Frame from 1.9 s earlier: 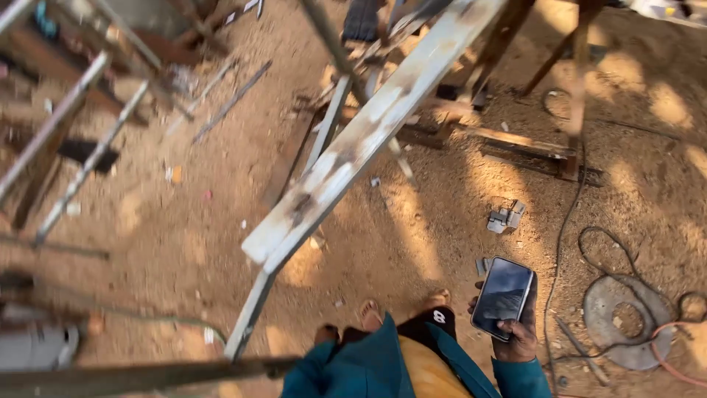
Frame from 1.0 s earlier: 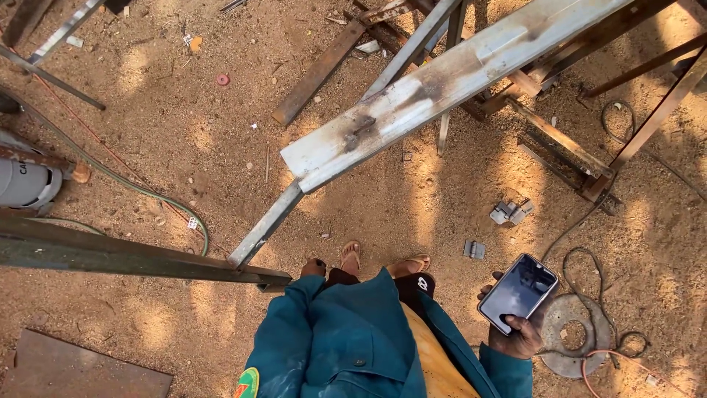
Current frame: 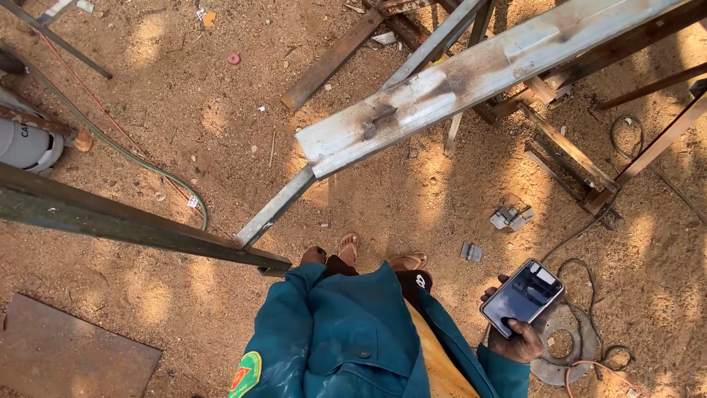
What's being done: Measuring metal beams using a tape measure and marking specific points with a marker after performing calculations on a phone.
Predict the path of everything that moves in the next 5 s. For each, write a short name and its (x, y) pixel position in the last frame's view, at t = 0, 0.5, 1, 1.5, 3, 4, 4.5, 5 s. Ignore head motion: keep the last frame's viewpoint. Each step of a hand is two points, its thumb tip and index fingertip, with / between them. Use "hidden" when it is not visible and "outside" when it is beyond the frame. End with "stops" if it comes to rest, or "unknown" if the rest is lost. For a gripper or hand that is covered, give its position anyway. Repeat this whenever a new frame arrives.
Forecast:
left hand: (326, 251)/(327, 251) (327, 252)/(327, 252) (328, 251)/(327, 251) (329, 254)/(328, 251) (330, 250)/(329, 248) (325, 253)/(328, 249) (339, 256)/(341, 248) (371, 182)/(368, 140)
right hand: (510, 326)/(561, 283) (512, 326)/(561, 284) (511, 329)/(555, 288) (511, 330)/(562, 284) (513, 330)/(559, 283) (509, 329)/(556, 283) (508, 333)/(553, 285) (507, 327)/(560, 298)

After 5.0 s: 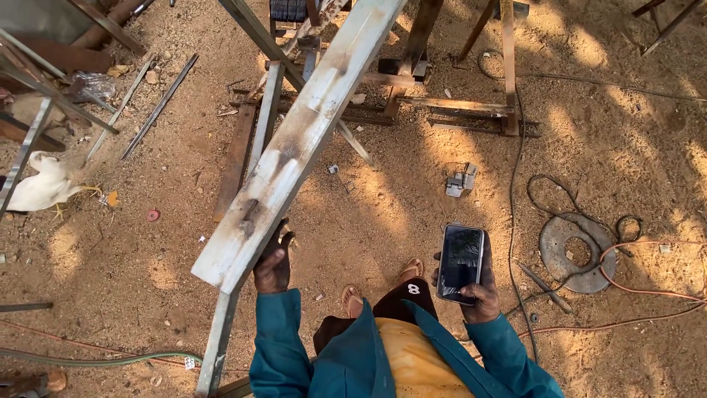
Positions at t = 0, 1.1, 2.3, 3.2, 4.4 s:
black smartphone: (461, 263) (460, 264) (454, 263) (438, 259) (440, 262)
wide silver metal beam with weld marks: (300, 135) (267, 109) (297, 119) (294, 139) (294, 139)
left hand: (286, 250)/(263, 219) (260, 109)/(329, 114) (284, 220)/(270, 207) (290, 235)/(289, 214) (252, 206)/(231, 202)
right hand: (458, 290)/(481, 237) (462, 298)/(477, 234) (457, 296)/(469, 231) (445, 291)/(450, 228) (442, 297)/(453, 234)

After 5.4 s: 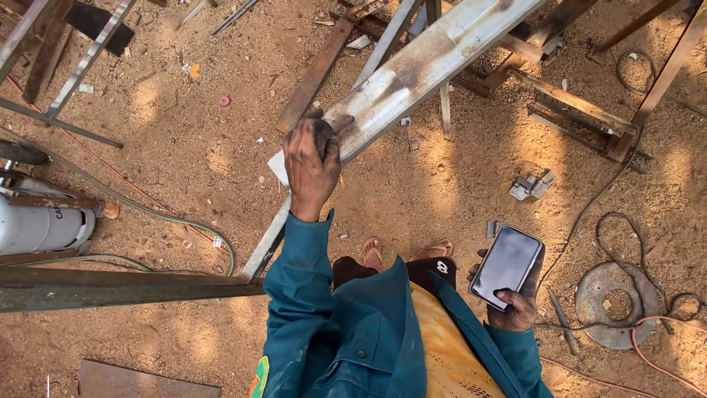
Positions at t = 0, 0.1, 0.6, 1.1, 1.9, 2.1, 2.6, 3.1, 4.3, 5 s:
black smartphone: (506, 268) (506, 269) (601, 265) (614, 272) (579, 259) (573, 260) (561, 259) (565, 262) (554, 259) (550, 262)
left hand: (331, 138)/(329, 135) (346, 134)/(329, 116) (325, 139)/(317, 131) (321, 138)/(314, 134) (320, 135)/(313, 131) (322, 134)/(312, 130) (326, 134)/(313, 128) stops
right hand: (498, 301)/(535, 241) (498, 303)/(536, 241) (553, 299)/(667, 255) (576, 316)/(687, 266) (581, 287)/(607, 238) (590, 275)/(591, 235) (535, 294)/(607, 240) (538, 289)/(610, 241) (526, 286)/(589, 235) (523, 285)/(595, 240)

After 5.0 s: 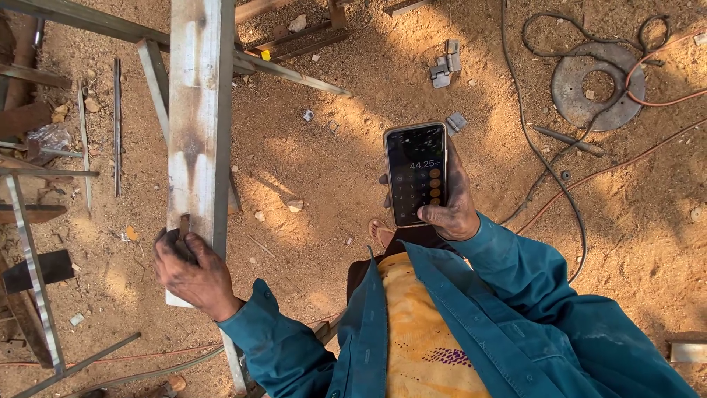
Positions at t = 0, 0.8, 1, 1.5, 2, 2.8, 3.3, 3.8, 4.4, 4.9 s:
black smartphone: (416, 175) (410, 178) (405, 182) (402, 188) (404, 186) (399, 189) (398, 190) (399, 191) (399, 196) (396, 204)
left hand: (185, 235)/(174, 233) (187, 237)/(178, 235) (188, 236)/(179, 234) (191, 240)/(183, 238) (192, 237)/(183, 238) (194, 243)/(186, 245) (194, 244)/(186, 246) (191, 246)/(184, 248) (189, 244)/(185, 242) (193, 246)/(189, 243)
right hand: (414, 212)/(432, 127) (409, 232)/(423, 134) (409, 230)/(407, 138) (432, 227)/(391, 148) (419, 248)/(407, 146) (423, 238)/(407, 141) (422, 238)/(405, 146) (421, 238)/(406, 147) (411, 250)/(405, 151) (408, 259)/(392, 155)

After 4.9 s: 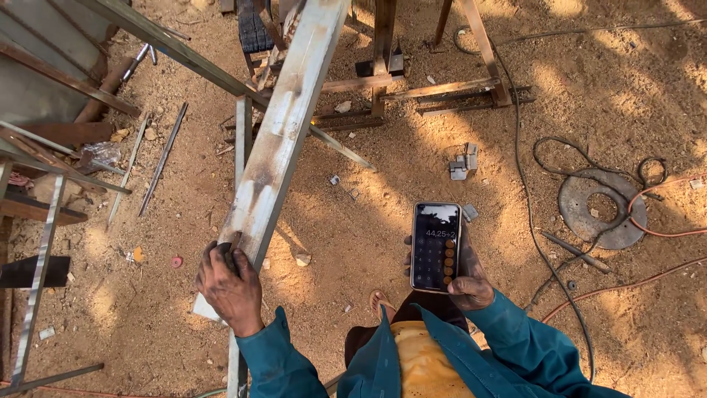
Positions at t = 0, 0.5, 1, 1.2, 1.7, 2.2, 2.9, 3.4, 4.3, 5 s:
black smartphone: (435, 247) (433, 241) (432, 240) (433, 241) (433, 232) (432, 222) (434, 220) (436, 228) stops
right hand: (439, 296)/(437, 206) (454, 287)/(438, 206) (453, 287)/(440, 206) (452, 284)/(438, 206) (450, 275)/(444, 198) (449, 267)/(433, 198) (441, 273)/(452, 184) (433, 285)/(455, 194) (428, 286)/(468, 195) (445, 282)/(468, 187)

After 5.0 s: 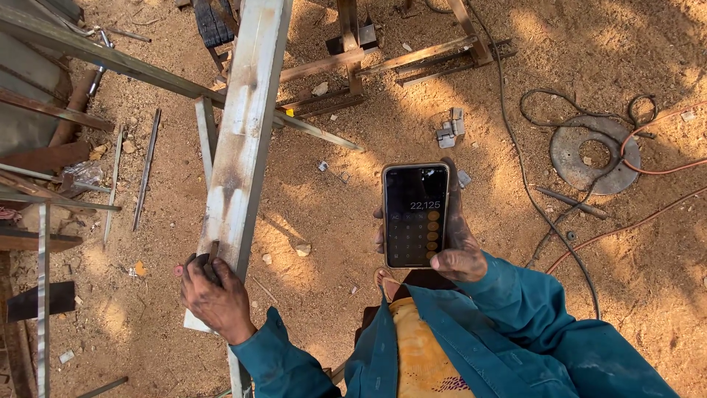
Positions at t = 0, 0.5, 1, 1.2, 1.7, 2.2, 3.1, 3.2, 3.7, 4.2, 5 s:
black smartphone: (414, 216) (412, 218) (416, 220) (415, 219) (416, 220) (417, 220) (412, 220) (412, 221) (410, 227) (412, 224) (405, 230)
left hand: (215, 262)/(205, 261) (217, 259)/(206, 261) (215, 261)/(203, 262) (214, 261)/(202, 261) (215, 261)/(206, 260) (212, 264)/(204, 263) (397, 261)/(367, 213) (402, 257)/(371, 208) (396, 262)/(373, 211) (400, 265)/(377, 208) (391, 244)/(368, 216)
right hand: (431, 268)/(443, 168) (428, 270)/(441, 167) (429, 261)/(441, 169) (431, 260)/(440, 170) (430, 255)/(444, 167) (430, 251)/(444, 163) (413, 267)/(431, 172) (411, 278)/(430, 172) (427, 277)/(435, 176) (426, 275)/(436, 177) (406, 277)/(428, 181)

